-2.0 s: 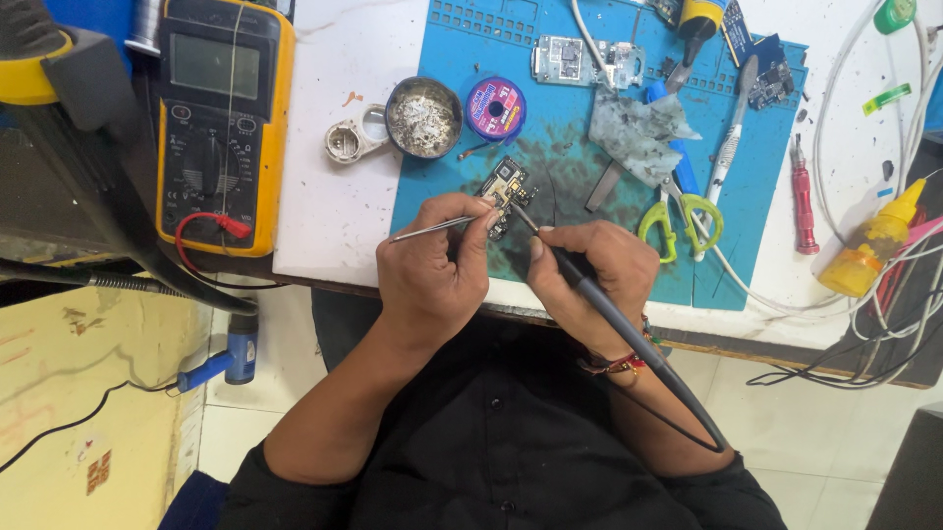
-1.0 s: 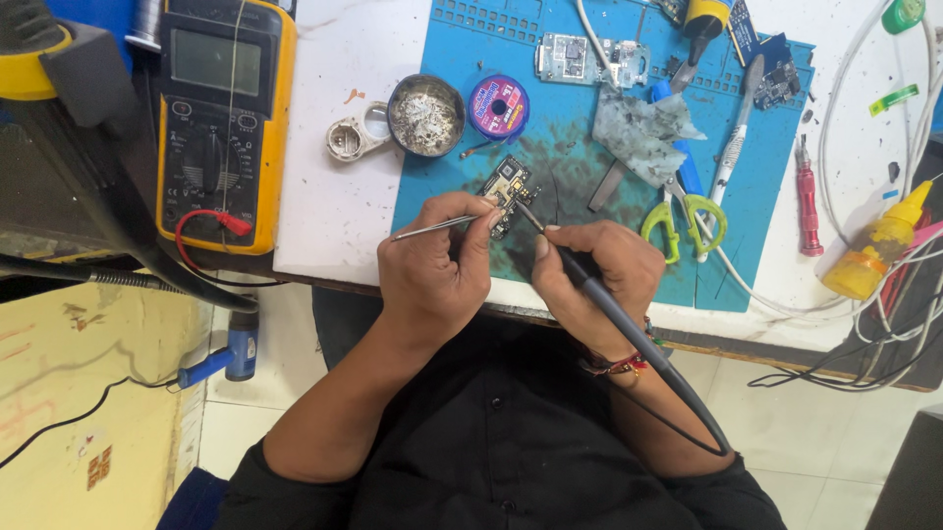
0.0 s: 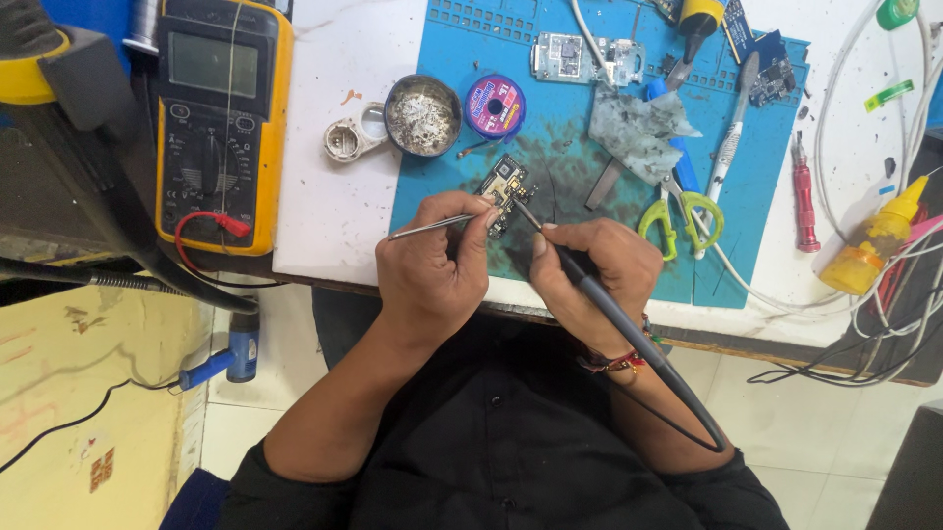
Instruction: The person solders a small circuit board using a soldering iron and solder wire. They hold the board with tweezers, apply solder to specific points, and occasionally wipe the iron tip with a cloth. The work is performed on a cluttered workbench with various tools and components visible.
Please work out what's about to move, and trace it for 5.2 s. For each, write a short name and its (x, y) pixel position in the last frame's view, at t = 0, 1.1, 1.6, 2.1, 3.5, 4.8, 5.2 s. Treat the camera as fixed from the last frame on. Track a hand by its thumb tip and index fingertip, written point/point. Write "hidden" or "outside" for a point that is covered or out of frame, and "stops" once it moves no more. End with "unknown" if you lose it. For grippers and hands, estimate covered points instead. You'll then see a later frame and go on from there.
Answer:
grey soldering iron: (600, 297) (604, 298) (615, 300) (575, 293) (603, 292) stops
right hand: (542, 241)/(554, 236) (545, 238)/(559, 233) (559, 232)/(570, 226) (552, 228)/(554, 199) (546, 228)/(565, 228) stops

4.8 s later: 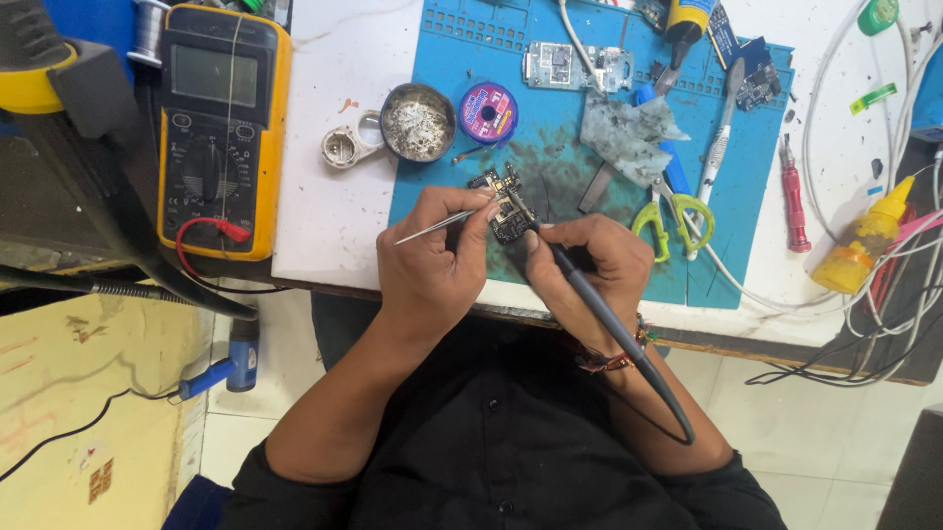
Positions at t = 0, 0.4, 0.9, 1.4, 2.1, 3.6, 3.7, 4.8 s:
right hand: (535, 234)/(550, 233) (538, 235)/(553, 234) (538, 235)/(556, 236) (539, 232)/(555, 234) (540, 233)/(556, 235) (540, 233)/(556, 235) (538, 237)/(554, 236) (548, 226)/(564, 214)

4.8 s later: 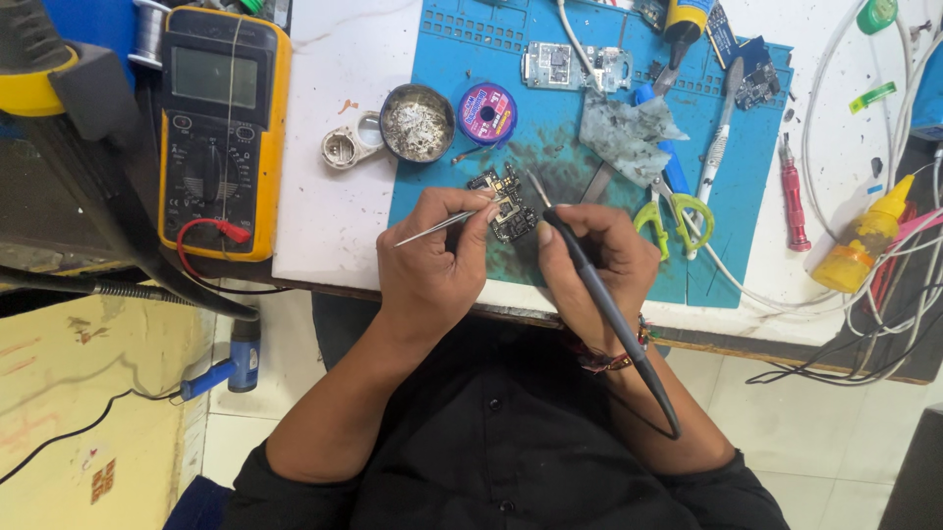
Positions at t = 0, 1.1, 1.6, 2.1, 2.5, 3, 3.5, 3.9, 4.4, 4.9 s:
grey soldering iron: (592, 283) (592, 294) (590, 295) (589, 294) (584, 294) (590, 294) (586, 295) (589, 294) (584, 295) (617, 294)
right hand: (547, 224)/(563, 212) (536, 236)/(550, 233) (534, 237)/(549, 233) (532, 235)/(550, 234) (533, 237)/(548, 236) (539, 234)/(554, 233) (534, 239)/(549, 236) (536, 233)/(550, 232) (533, 238)/(546, 235) (560, 225)/(576, 218)

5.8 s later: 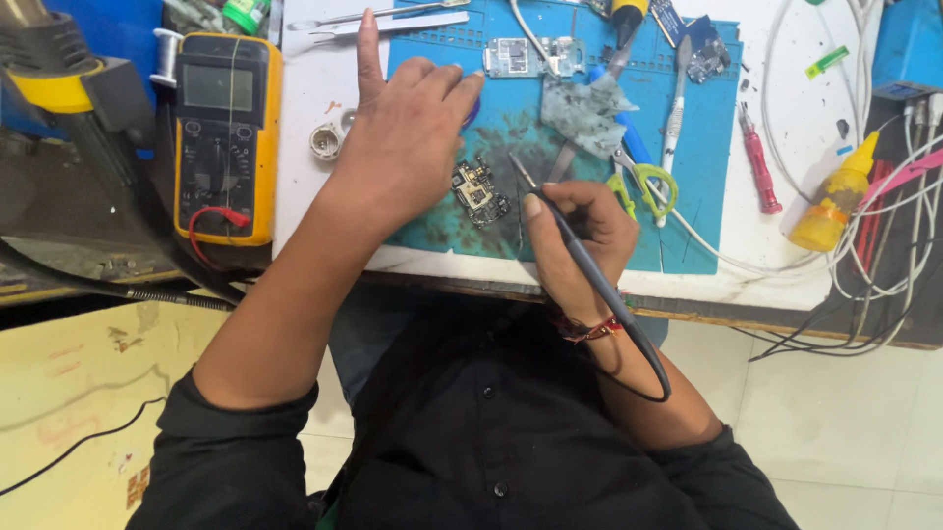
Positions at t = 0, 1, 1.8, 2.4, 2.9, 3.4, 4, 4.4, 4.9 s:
grey soldering iron: (585, 261) (572, 245) (542, 269) stops
purple spool of solder wick: (466, 106) (437, 183) (435, 199) (439, 209) (439, 206) (449, 210) stops
left hand: (458, 130)/(477, 69) (449, 179)/(434, 160) (450, 185)/(431, 179) (453, 193)/(437, 188) (463, 212)/(438, 170) (480, 221)/(449, 179) stops
right hand: (534, 201)/(547, 191) (539, 199)/(553, 145) (496, 229)/(513, 216) stops

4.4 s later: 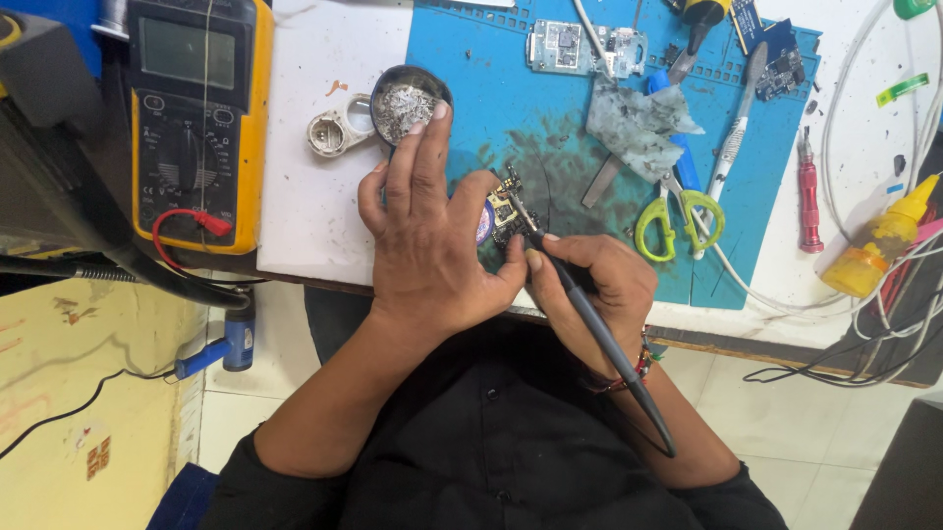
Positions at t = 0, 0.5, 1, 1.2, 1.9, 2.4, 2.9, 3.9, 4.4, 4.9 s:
purple spool of solder wick: (482, 222) (480, 222) (481, 221) (479, 221) (482, 220) (482, 217) (468, 210) stops
left hand: (516, 241)/(487, 186) (517, 242)/(486, 188) (519, 242)/(487, 190) (518, 245)/(485, 187) (517, 244)/(485, 185) (517, 242)/(490, 183) (499, 232)/(480, 215) (511, 243)/(494, 240) stops

